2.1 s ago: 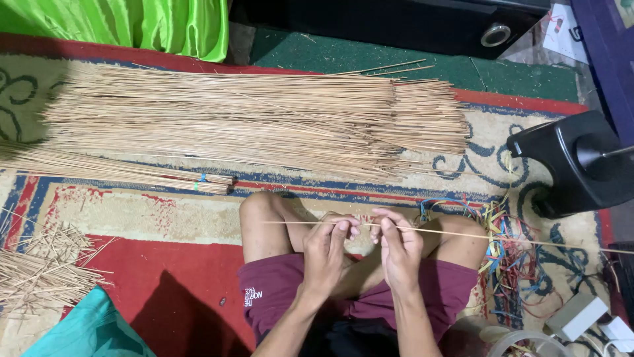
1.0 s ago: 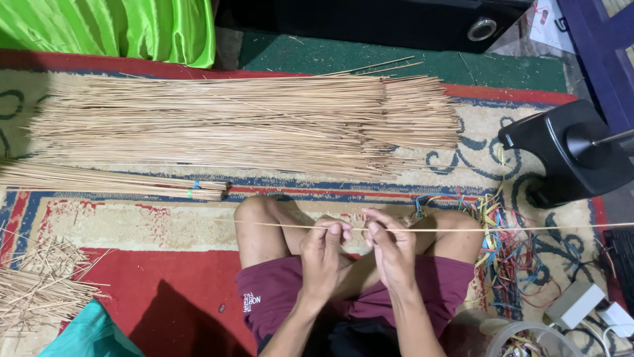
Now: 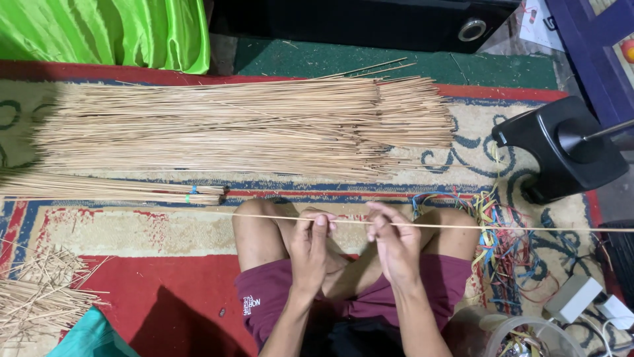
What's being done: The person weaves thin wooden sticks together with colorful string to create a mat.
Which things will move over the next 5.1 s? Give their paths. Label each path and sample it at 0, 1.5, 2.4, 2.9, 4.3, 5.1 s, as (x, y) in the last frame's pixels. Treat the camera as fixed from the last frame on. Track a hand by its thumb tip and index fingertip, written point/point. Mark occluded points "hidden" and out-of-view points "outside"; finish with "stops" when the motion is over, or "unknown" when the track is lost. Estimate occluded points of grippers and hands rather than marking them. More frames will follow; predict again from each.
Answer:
long thin wooden stick: (421, 225) (349, 221) (257, 220) (266, 219) (234, 218) (228, 223)
left hand: (322, 218)/(333, 217) (321, 218)/(328, 218) (310, 216)/(318, 217) (315, 217)/(324, 219) (306, 214)/(318, 217) (305, 221)/(317, 220)
right hand: (375, 223)/(371, 204) (367, 219)/(364, 202) (394, 215)/(382, 200) (378, 216)/(371, 203) (383, 213)/(368, 221) (386, 223)/(376, 233)

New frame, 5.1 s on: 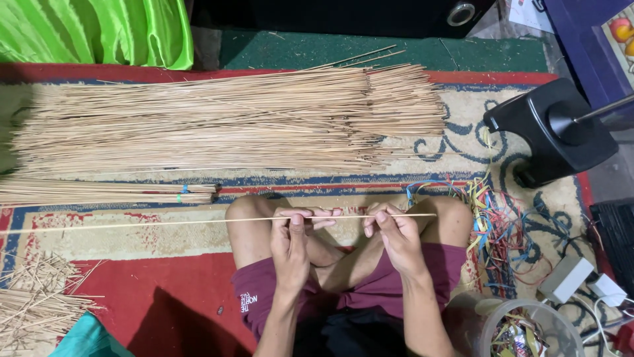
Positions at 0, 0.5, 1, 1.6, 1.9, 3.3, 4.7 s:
long thin wooden stick: (218, 221) (219, 221) (214, 214) (210, 218) (209, 219) (210, 236) (213, 224)
left hand: (296, 216)/(308, 215) (289, 214)/(302, 211) (298, 214)/(310, 212) (286, 213)/(296, 212) (290, 216)/(300, 214) (299, 224)/(310, 221) (286, 221)/(296, 219)
right hand: (379, 214)/(369, 225) (408, 211)/(396, 206) (386, 216)/(380, 209) (387, 217)/(378, 215) (398, 209)/(388, 211) (389, 210)/(386, 210) (409, 223)/(396, 206)

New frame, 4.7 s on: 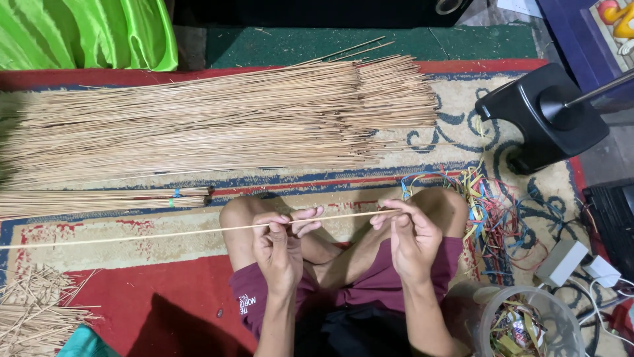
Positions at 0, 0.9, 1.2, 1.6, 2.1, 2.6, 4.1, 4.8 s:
long thin wooden stick: (200, 232) (198, 227) (198, 231) (197, 243) (200, 242) (206, 228) (209, 223) (204, 223)
left hand: (275, 225)/(286, 222) (264, 221)/(276, 220) (268, 222)/(280, 220) (271, 230)/(284, 225) (278, 228)/(290, 225) (278, 221)/(290, 218) (278, 211)/(294, 209) (269, 211)/(285, 209)
right hand: (400, 220)/(387, 203) (378, 225)/(380, 218) (381, 215)/(380, 219) (369, 219)/(358, 219) (392, 205)/(381, 207) (359, 220)/(355, 221) (379, 194)/(367, 200) (366, 208)/(386, 171)

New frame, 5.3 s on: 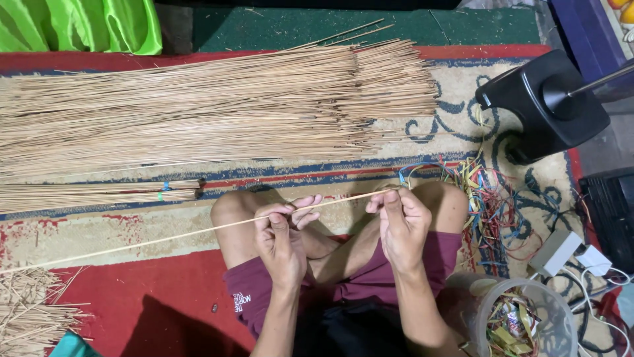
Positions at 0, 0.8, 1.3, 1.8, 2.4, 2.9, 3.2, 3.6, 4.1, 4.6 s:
long thin wooden stick: (198, 232) (200, 239) (202, 266) (204, 252) (202, 220) (199, 218) (200, 219) (199, 234) (198, 225) (198, 238)
left hand: (269, 213)/(287, 212) (271, 219)/(289, 216) (290, 238)/(306, 236) (286, 232)/(299, 229) (263, 213)/(279, 213) (249, 212)/(267, 211) (255, 211)/(273, 210) (273, 212)/(289, 213) (263, 211)/(281, 211) (269, 212)/(286, 212)
right hand: (391, 191)/(374, 200) (394, 191)/(389, 188) (391, 191)/(389, 195) (378, 203)/(377, 208) (382, 206)/(371, 202) (371, 203)/(359, 206) (371, 215)/(360, 190) (370, 195)/(353, 209) (358, 210)/(364, 180) (384, 193)/(378, 185)

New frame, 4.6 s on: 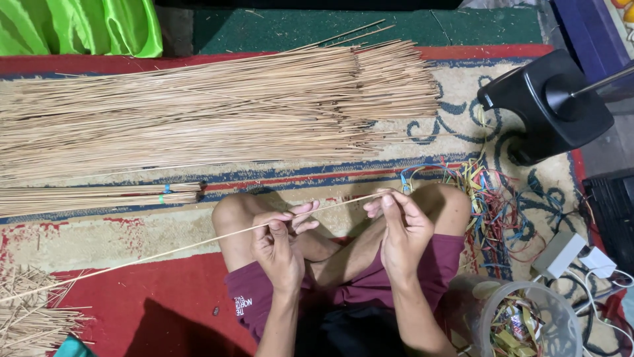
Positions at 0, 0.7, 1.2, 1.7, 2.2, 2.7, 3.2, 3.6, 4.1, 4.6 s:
long thin wooden stick: (198, 244) (200, 242) (200, 235) (202, 231) (201, 231) (201, 228) (196, 228) (195, 223) (192, 220) (193, 234)
right hand: (385, 197)/(379, 189) (352, 214)/(351, 214) (368, 203)/(357, 211) (401, 205)/(379, 200) (374, 213)/(375, 195) (387, 198)/(372, 204) (360, 203)/(355, 206) (374, 203)/(364, 203) (367, 215)/(370, 197) (358, 199)/(346, 205)

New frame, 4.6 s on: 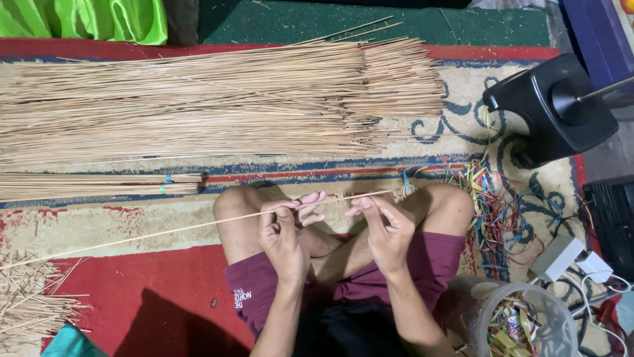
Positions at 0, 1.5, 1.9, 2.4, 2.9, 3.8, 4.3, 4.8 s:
long thin wooden stick: (198, 225) (202, 215) (198, 213) (198, 213) (199, 208) (198, 217) (197, 226) (198, 226)
left hand: (278, 206)/(295, 206) (287, 204)/(303, 206) (286, 202)/(301, 204) (280, 201)/(296, 203) (298, 200)/(303, 202) (283, 202)/(291, 203) (291, 203)/(301, 205) (297, 204)/(304, 207)
right hand: (365, 196)/(353, 201) (364, 202)/(358, 200) (352, 218)/(353, 220) (376, 209)/(383, 181) (363, 211)/(366, 206) (383, 200)/(381, 195) (375, 211)/(369, 213) (368, 202)/(358, 203)

